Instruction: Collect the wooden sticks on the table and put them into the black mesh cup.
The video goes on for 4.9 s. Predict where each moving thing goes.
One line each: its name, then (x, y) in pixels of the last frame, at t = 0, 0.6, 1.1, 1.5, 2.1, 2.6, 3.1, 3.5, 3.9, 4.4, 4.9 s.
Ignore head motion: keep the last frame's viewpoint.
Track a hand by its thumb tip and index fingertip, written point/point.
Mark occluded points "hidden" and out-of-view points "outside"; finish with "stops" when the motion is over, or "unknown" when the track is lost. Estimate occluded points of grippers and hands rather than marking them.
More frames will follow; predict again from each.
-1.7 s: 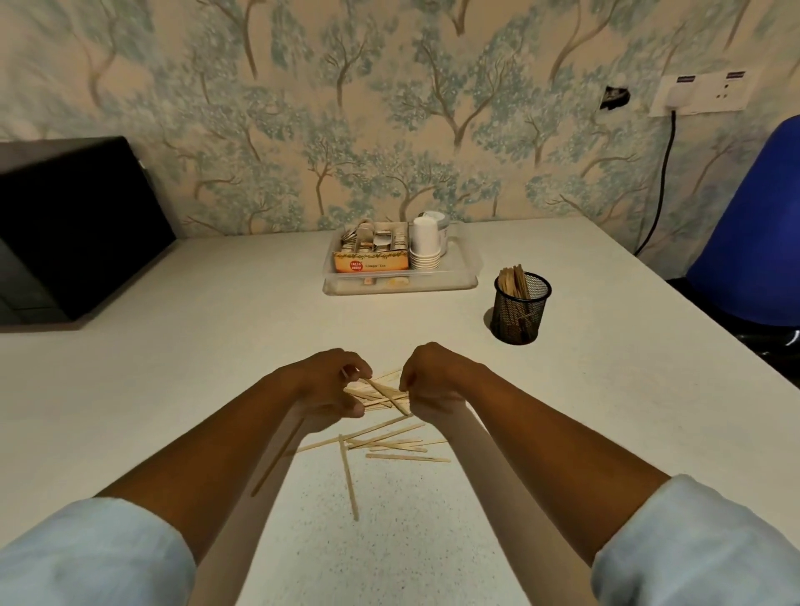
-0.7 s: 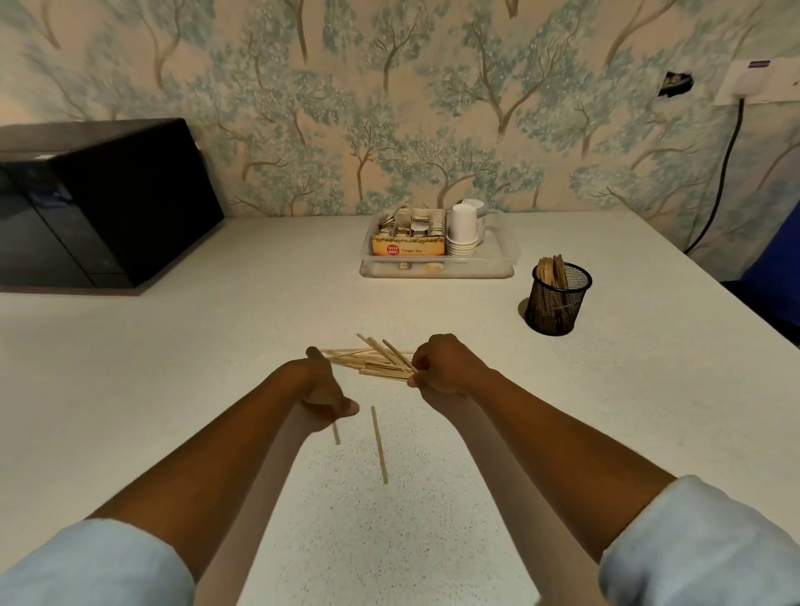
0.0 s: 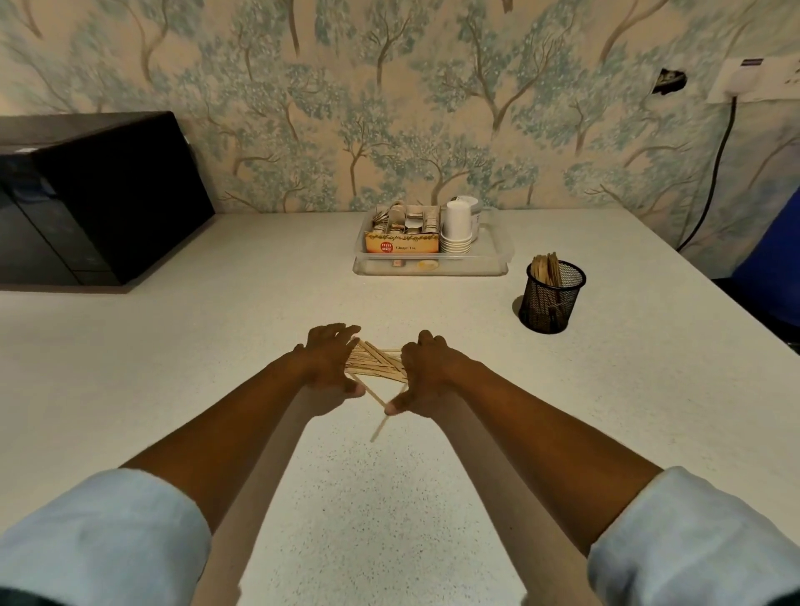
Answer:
large bundle of wooden sticks: (376, 362) (372, 357) (367, 363) (364, 364) (372, 357) (365, 335) (378, 289) (373, 293) (369, 289) (369, 275) (383, 277)
left hand: (363, 389)/(356, 325) (370, 376)/(366, 336) (358, 373)/(365, 347) (358, 370)/(365, 345) (364, 363)/(370, 347) (326, 285)/(324, 298) (366, 259)/(364, 274) (366, 240)/(394, 271) (347, 241)/(383, 269) (332, 224)/(366, 261) (349, 216)/(390, 244)
right hand: (386, 412)/(407, 359) (383, 369)/(390, 337) (384, 364)/(386, 360) (384, 358)/(381, 355) (384, 354)/(384, 350) (403, 342)/(404, 348) (380, 300)/(375, 296) (378, 291)/(372, 287) (373, 290)/(368, 281) (408, 295)/(384, 306) (405, 299)/(380, 288)

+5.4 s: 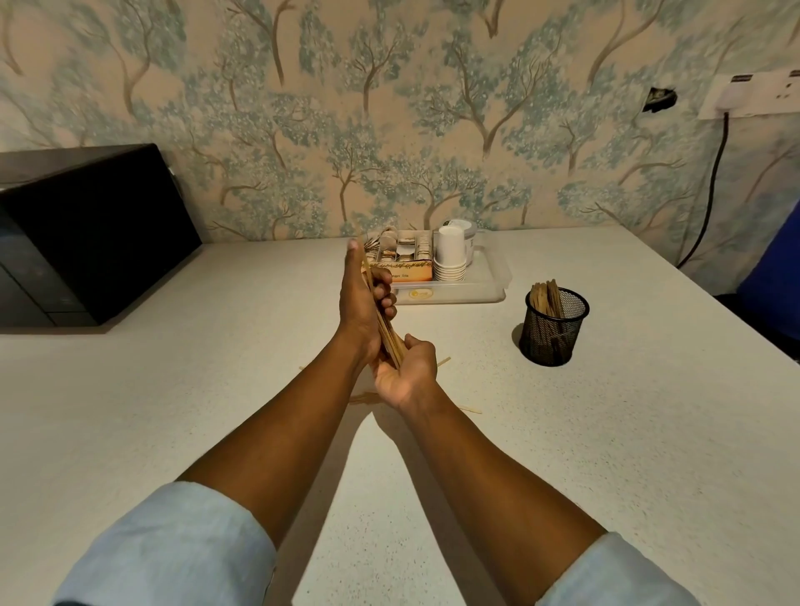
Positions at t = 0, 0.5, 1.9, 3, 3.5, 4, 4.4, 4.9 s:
large bundle of wooden sticks: (382, 320) (392, 317) (419, 324) (546, 286) (557, 309) (561, 312) (564, 318) (555, 319)
left hand: (353, 243)/(389, 283) (362, 239)/(400, 273) (397, 253)/(412, 289) (547, 236)/(549, 229) (570, 269)/(570, 268) (571, 270)/(573, 273) (573, 281)/(574, 283) (545, 267)/(546, 262)
right hand: (404, 338)/(378, 326) (413, 340)/(388, 327) (433, 326)/(413, 314) (537, 266)/(527, 262) (556, 299)/(565, 305) (560, 294)/(563, 287) (568, 304)/(572, 303) (548, 285)/(557, 275)

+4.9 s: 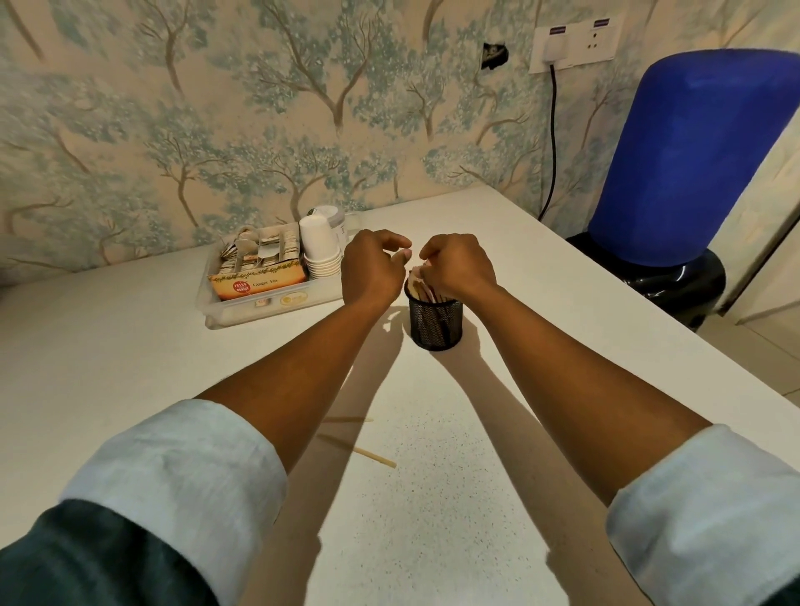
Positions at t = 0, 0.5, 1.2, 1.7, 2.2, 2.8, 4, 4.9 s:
small bundle of wooden sticks: (344, 425) (344, 425) (261, 435) (280, 457) (289, 458) (274, 472) (267, 483) (264, 476)
left hand: (407, 249)/(407, 243) (333, 383)/(313, 353) (198, 437)/(196, 437) (266, 471)/(262, 414) (275, 489)/(266, 426) (266, 477)/(272, 443) (254, 481)/(257, 477) (238, 491)/(255, 464)
right hand: (414, 267)/(422, 254) (340, 359)/(341, 345) (322, 425)/(335, 425) (323, 435)/(308, 435) (351, 428)/(338, 421) (285, 453)/(275, 449) (279, 480)/(279, 472) (286, 463)/(281, 452)

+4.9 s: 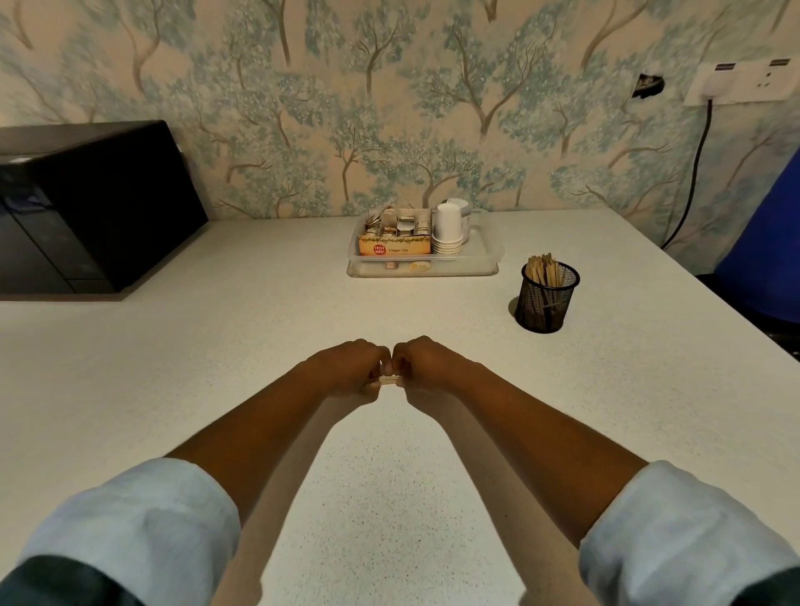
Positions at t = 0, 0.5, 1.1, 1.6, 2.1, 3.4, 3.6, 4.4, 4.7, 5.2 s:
small bundle of wooden sticks: (388, 380) (387, 377) (388, 322) (408, 296) (412, 308) (337, 324) (352, 328) (403, 291) (442, 276) (461, 272)
left hand: (367, 385)/(380, 372) (385, 383)/(387, 377) (394, 312)/(397, 310) (413, 293)/(418, 284) (406, 263)/(427, 273) (312, 272)/(338, 300) (332, 268)/(354, 291) (386, 247)/(397, 262) (433, 239)/(440, 254) (460, 237)/(465, 243)
right hand: (401, 379)/(398, 371) (406, 374)/(395, 376) (435, 274)/(429, 295) (431, 316)/(412, 299) (432, 315)/(413, 296) (396, 357)/(399, 346) (388, 330)/(380, 328) (417, 295)/(400, 292) (463, 283)/(437, 275) (481, 281)/(462, 268)

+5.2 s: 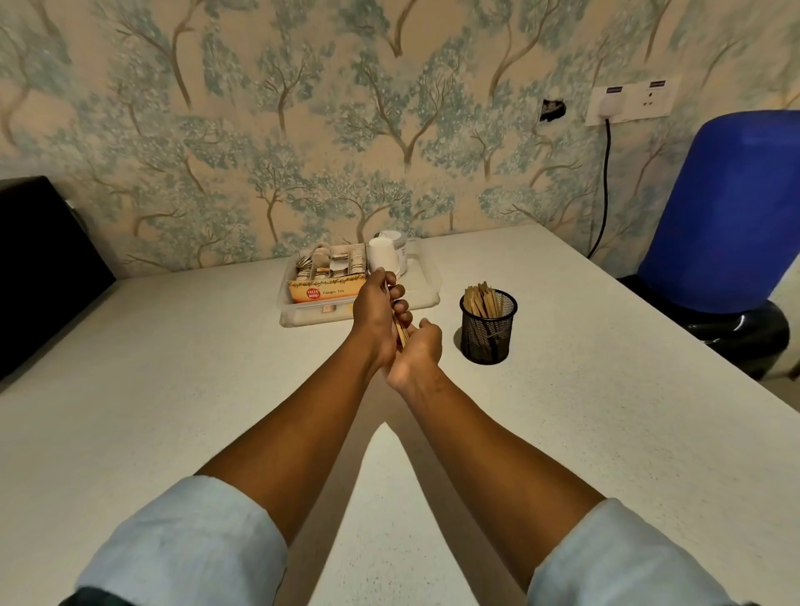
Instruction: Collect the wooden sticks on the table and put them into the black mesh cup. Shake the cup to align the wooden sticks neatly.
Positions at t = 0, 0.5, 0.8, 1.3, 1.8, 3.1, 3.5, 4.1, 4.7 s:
small bundle of wooden sticks: (395, 316) (394, 304) (412, 298) (468, 270) (486, 302) hidden hidden hidden hidden
black mesh cup: (488, 327) (488, 327) (488, 327) (488, 327) (488, 327) (485, 328) (439, 313) (396, 351) (386, 313)
left hand: (389, 280)/(394, 286) (382, 259)/(392, 276) (404, 253)/(407, 273) (468, 238)/(468, 233) (490, 274)/(486, 268) (453, 296)/(465, 303) (377, 345)/(369, 344) (344, 383)/(322, 365) (345, 383)/(322, 364)
right hand: (419, 322)/(396, 312) (401, 310)/(386, 312) (412, 302)/(405, 305) (467, 279)/(462, 282) (483, 293)/(481, 287) (464, 332)/(496, 299) (413, 318)/(451, 281) (364, 356)/(406, 320) (352, 328)/(406, 294)

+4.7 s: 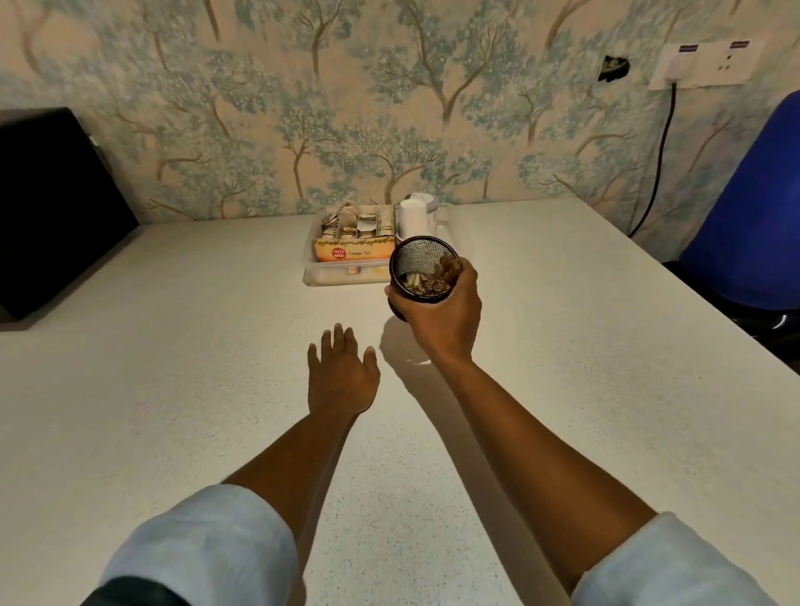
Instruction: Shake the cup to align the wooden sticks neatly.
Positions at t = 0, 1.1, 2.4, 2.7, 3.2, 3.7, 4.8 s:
black mesh cup: (422, 279) (409, 300) (414, 304) (413, 306) (414, 291) (404, 320) (397, 284)
right hand: (385, 291)/(443, 260) (376, 308)/(431, 271) (383, 306)/(438, 275) (381, 313)/(435, 276) (379, 305)/(437, 268) (378, 312)/(422, 277) (370, 304)/(416, 252)

